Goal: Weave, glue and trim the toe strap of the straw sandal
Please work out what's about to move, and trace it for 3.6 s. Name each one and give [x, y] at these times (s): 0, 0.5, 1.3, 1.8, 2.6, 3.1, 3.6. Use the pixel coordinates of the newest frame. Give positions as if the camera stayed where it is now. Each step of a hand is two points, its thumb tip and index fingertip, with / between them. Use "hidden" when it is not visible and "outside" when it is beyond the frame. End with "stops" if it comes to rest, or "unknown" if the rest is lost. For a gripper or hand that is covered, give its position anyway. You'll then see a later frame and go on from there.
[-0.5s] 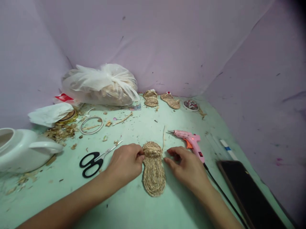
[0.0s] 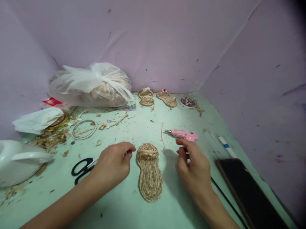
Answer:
woven straw sandal: [150, 172] [150, 172] [150, 173] [151, 175] [149, 173] [150, 174] [139, 164]
left hand: [131, 154]/[136, 154] [137, 168]/[131, 180] [139, 160]/[143, 161] [141, 160]/[144, 163] [144, 160]/[143, 160] [145, 161]/[138, 150] [137, 157]/[132, 143]
right hand: [181, 150]/[175, 143] [165, 164]/[162, 160] [160, 161]/[157, 157] [160, 163]/[156, 158] [163, 153]/[157, 150] [164, 162]/[160, 151] [159, 167]/[151, 154]

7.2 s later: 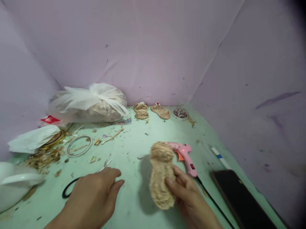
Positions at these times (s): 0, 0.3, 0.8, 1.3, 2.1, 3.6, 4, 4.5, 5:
woven straw sandal: [162, 176] [134, 195] [136, 180] [136, 196] [136, 191] stops
short twisted straw strand with white tip: [113, 137] [113, 137] [113, 137] [113, 137] [113, 137] [132, 161] [138, 179] [139, 177] [139, 175]
left hand: [123, 178]/[124, 178] [117, 175]/[109, 182] [115, 170]/[121, 169] [119, 166]/[121, 167] [127, 178]/[130, 177] [112, 163]/[113, 168] [123, 178]/[124, 187] [127, 182]/[130, 189] [128, 179]/[130, 186]
right hand: [168, 177]/[161, 164] [140, 204]/[130, 197] [155, 178]/[147, 174] [151, 174]/[146, 169] [147, 177]/[149, 176] [168, 169]/[165, 163] [156, 179]/[150, 177] [149, 185]/[147, 188] [148, 181]/[146, 183]

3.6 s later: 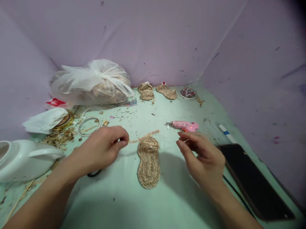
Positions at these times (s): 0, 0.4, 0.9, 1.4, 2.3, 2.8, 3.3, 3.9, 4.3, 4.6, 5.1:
short twisted straw strand with white tip: [142, 137] [150, 152] [149, 151] [149, 150] [148, 153] [148, 152] stops
left hand: [124, 140]/[125, 144] [136, 151]/[137, 159] [139, 155]/[142, 161] [139, 154]/[141, 159] [138, 154]/[139, 156] stops
right hand: [179, 143]/[177, 137] [166, 152]/[161, 150] [160, 157]/[158, 160] [158, 154]/[156, 156] [158, 155]/[157, 155] [159, 156]/[156, 155] [159, 153]/[158, 151] [160, 154]/[158, 154] stops

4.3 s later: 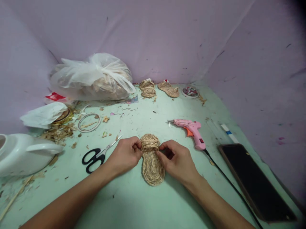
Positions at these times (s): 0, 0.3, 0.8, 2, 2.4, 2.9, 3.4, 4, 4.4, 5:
short twisted straw strand with white tip: [150, 147] [150, 147] [149, 147] [152, 147] [152, 148] [151, 148] [150, 148] [152, 152] [158, 153] [159, 165]
left hand: [142, 152]/[142, 152] [140, 153]/[138, 151] [140, 151]/[140, 152] [143, 150]/[144, 152] [144, 150]/[145, 151] [142, 151]/[143, 151] [139, 151]/[141, 153] [143, 155]/[146, 155] [155, 164]/[150, 174] [156, 173]/[151, 180]
right hand: [159, 152]/[159, 151] [160, 151]/[159, 152] [159, 151]/[159, 152] [164, 150]/[160, 151] [161, 151]/[158, 151] [161, 151]/[158, 152] [158, 151]/[158, 154] [162, 158]/[162, 159] [166, 146]/[162, 144] [159, 156]/[155, 158]

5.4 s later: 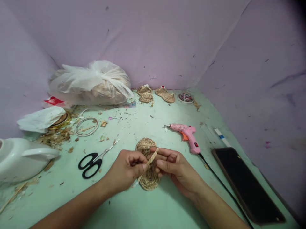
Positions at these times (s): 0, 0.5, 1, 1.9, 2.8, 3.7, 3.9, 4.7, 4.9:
short twisted straw strand with white tip: [149, 163] [154, 159] [155, 155] [150, 157] [151, 164] [141, 183] [148, 169] [154, 179] [155, 180]
left hand: [151, 167]/[147, 172] [155, 174]/[155, 169] [149, 165]/[149, 171] [141, 152]/[143, 158] [144, 162]/[141, 167] [137, 178]/[138, 182] [143, 160]/[147, 161] [152, 164]/[150, 162] [153, 165]/[151, 167]
right hand: [156, 162]/[151, 151] [162, 149]/[160, 152] [160, 155]/[156, 149] [163, 149]/[164, 148] [160, 156]/[159, 156] [144, 186]/[141, 191] [144, 174]/[146, 187] [150, 164]/[150, 175] [150, 165]/[148, 178]

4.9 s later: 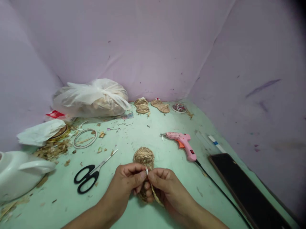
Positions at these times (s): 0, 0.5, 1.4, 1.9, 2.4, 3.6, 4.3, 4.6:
short twisted straw strand with white tip: [153, 188] [146, 186] [146, 205] [140, 194] [139, 203] [140, 208] [142, 205] [141, 205]
left hand: [150, 173]/[148, 176] [150, 169]/[145, 175] [149, 180]/[147, 187] [148, 182]/[146, 187] [150, 185]/[145, 190] [149, 188]/[144, 195] [149, 186]/[147, 194] [150, 184]/[146, 190]
right hand: [147, 172]/[145, 187] [150, 171]/[149, 172] [144, 180]/[144, 184] [145, 180]/[147, 182] [145, 181]/[147, 185] [150, 186]/[150, 190] [148, 184]/[149, 188] [148, 182]/[149, 188]

